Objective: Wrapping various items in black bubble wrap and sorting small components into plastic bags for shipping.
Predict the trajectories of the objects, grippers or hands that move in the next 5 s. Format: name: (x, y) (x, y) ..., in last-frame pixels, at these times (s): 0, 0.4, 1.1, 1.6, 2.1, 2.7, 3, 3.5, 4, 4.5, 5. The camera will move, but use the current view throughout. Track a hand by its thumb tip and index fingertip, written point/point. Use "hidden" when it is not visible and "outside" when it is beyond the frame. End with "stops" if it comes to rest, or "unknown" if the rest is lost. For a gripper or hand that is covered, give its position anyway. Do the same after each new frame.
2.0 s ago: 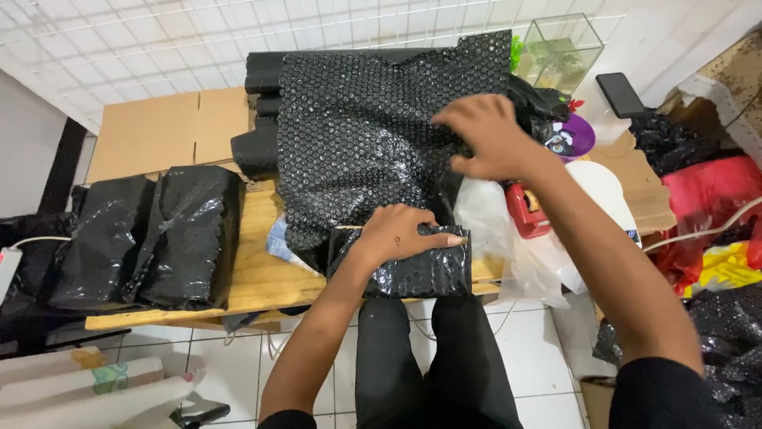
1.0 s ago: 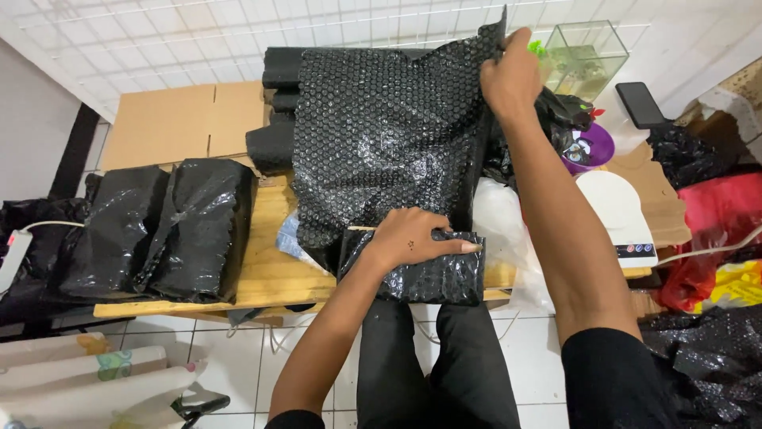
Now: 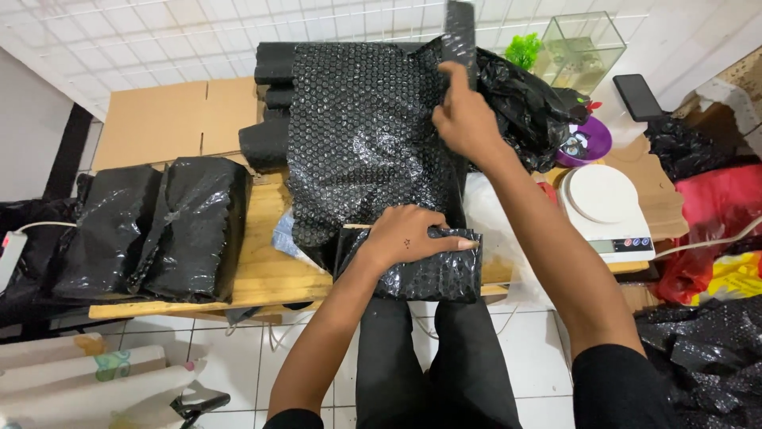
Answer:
left hand: (469, 243)/(441, 239) (470, 248)/(442, 244) (472, 250)/(445, 238) (474, 261)/(447, 243) (475, 269)/(446, 246) (475, 270)/(448, 246) (478, 271)/(449, 247) (475, 259)/(445, 245) (476, 252)/(448, 240) (467, 245)/(440, 239) (454, 241)/(432, 242)
right hand: (440, 112)/(441, 68) (427, 122)/(422, 90) (463, 197)/(430, 192) (445, 206)/(432, 198) (440, 204)/(429, 190) (441, 221)/(429, 215) (438, 220)/(432, 212) (429, 207)/(418, 200) (452, 185)/(474, 183) (468, 178)/(475, 180) (449, 205)/(465, 167)

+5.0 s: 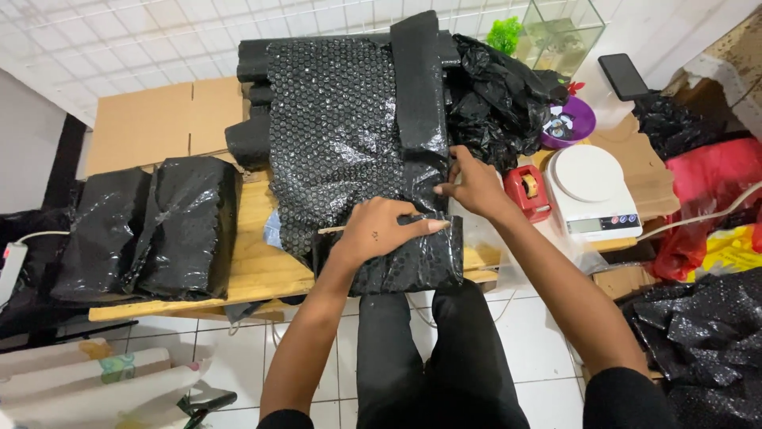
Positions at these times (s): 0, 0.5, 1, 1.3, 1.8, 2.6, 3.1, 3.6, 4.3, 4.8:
left hand: (438, 225)/(419, 229) (444, 227)/(421, 230) (446, 229)/(421, 231) (445, 228)/(419, 232) (446, 229)/(416, 235) (445, 224)/(403, 233) (446, 225)/(401, 230) (448, 229)/(404, 235) (447, 225)/(402, 232) (442, 216)/(414, 232)
right hand: (436, 192)/(450, 154) (446, 189)/(450, 147) (429, 140)/(448, 127) (424, 125)/(449, 109) (436, 85)/(449, 87) (432, 58)/(441, 77) (432, 56)/(446, 68) (438, 48)/(451, 65) (434, 62)/(452, 44) (433, 194)/(432, 190)

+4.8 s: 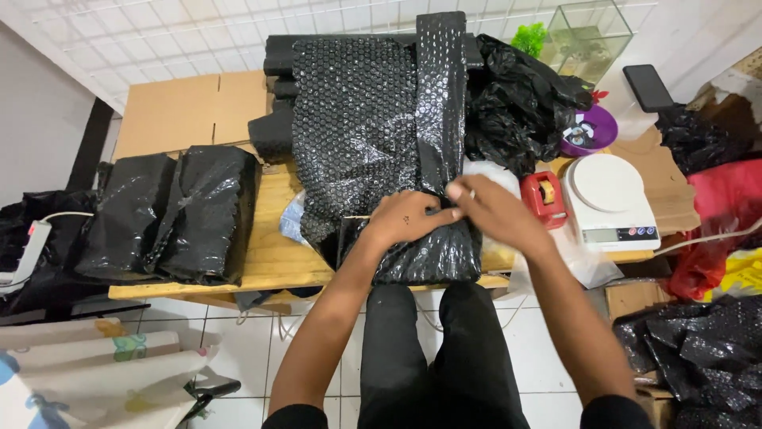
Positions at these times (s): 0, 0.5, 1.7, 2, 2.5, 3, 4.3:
black bubble wrap sheet: (381, 137) (381, 144) (375, 147) (370, 146) stops
small cardboard box partly in black wrap: (412, 249) (417, 248) (410, 262) (404, 264) (399, 265) (403, 265) (404, 258)
left hand: (460, 214)/(431, 230) (424, 163)/(429, 177) (456, 271)/(430, 228) (446, 273)/(424, 230) (443, 274)/(420, 232) (450, 271)/(424, 231) (448, 259)/(422, 224)
right hand: (452, 192)/(451, 188) (439, 209)/(449, 211) (487, 200)/(478, 223) (477, 193)/(468, 214) (448, 182)/(430, 214) (403, 186)/(413, 231) (468, 183)/(467, 197)

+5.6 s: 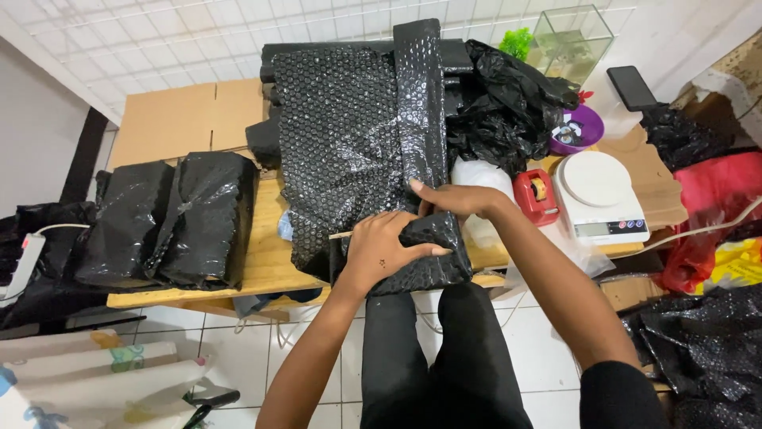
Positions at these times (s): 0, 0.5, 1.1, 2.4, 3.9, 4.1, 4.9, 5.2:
small cardboard box partly in black wrap: (401, 255) (402, 251) (402, 251) (429, 248) (409, 254) stops
left hand: (441, 252)/(416, 222) (445, 250)/(415, 224) (446, 250)/(415, 225) (461, 240)/(435, 213) (365, 228)/(367, 222) (362, 232)/(364, 226) (330, 270)/(322, 260) (333, 271)/(321, 254)
right hand: (410, 177)/(419, 217) (385, 200)/(411, 212) (429, 161)/(449, 153) (417, 189)/(425, 200) (345, 197)/(365, 197) (322, 213)/(341, 222) (332, 215)/(341, 224) (333, 219)/(342, 228)

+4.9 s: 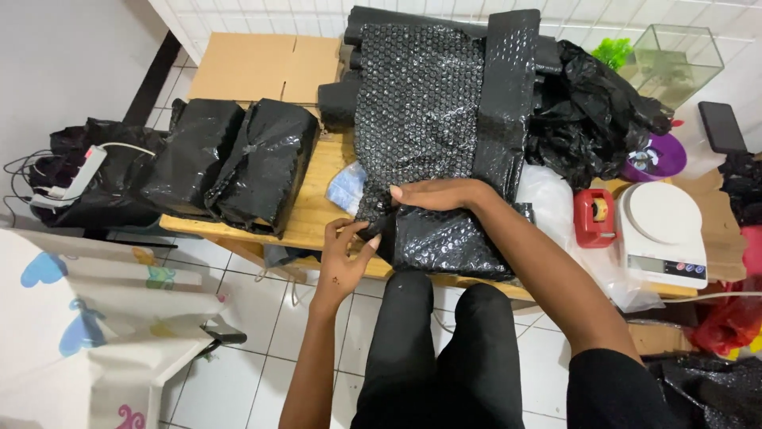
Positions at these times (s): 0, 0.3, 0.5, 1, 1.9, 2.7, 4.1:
small cardboard box partly in black wrap: (457, 238) (459, 237) (462, 235) (468, 232) stops
left hand: (376, 238)/(368, 227) (377, 239)/(367, 222) (377, 233)/(362, 217) (355, 213)/(345, 207) (392, 188)/(386, 184) (383, 203)/(375, 164) (409, 194)/(411, 157)
right hand: (393, 185)/(393, 197) (394, 188)/(394, 201) (403, 187)/(394, 199) (419, 172)/(401, 194) (435, 166)/(416, 192) (445, 159)/(425, 186) (431, 170)/(413, 195)

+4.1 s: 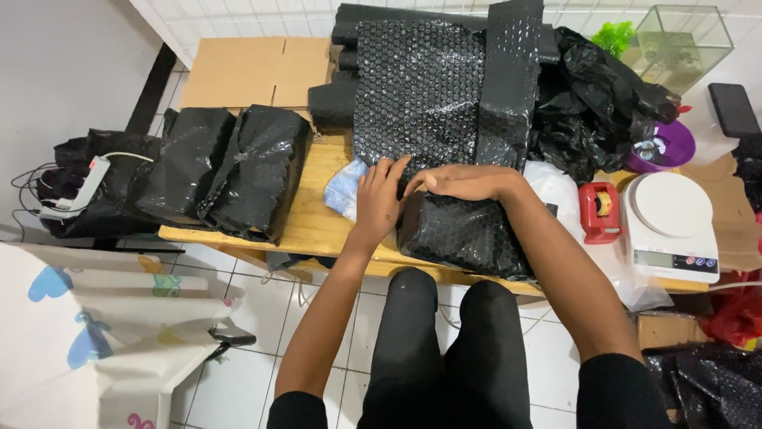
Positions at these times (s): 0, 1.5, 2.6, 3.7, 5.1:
black bubble wrap sheet: (442, 117) (441, 119) (448, 117) (466, 118) (475, 116)
left hand: (406, 195)/(406, 158) (388, 155)/(399, 139) (392, 172)/(394, 142) (421, 113)/(420, 84) (426, 49)/outside
right hand: (423, 174)/(407, 199) (403, 235)/(398, 212) (405, 236)/(396, 213) (408, 242)/(403, 220) (424, 229)/(400, 211)

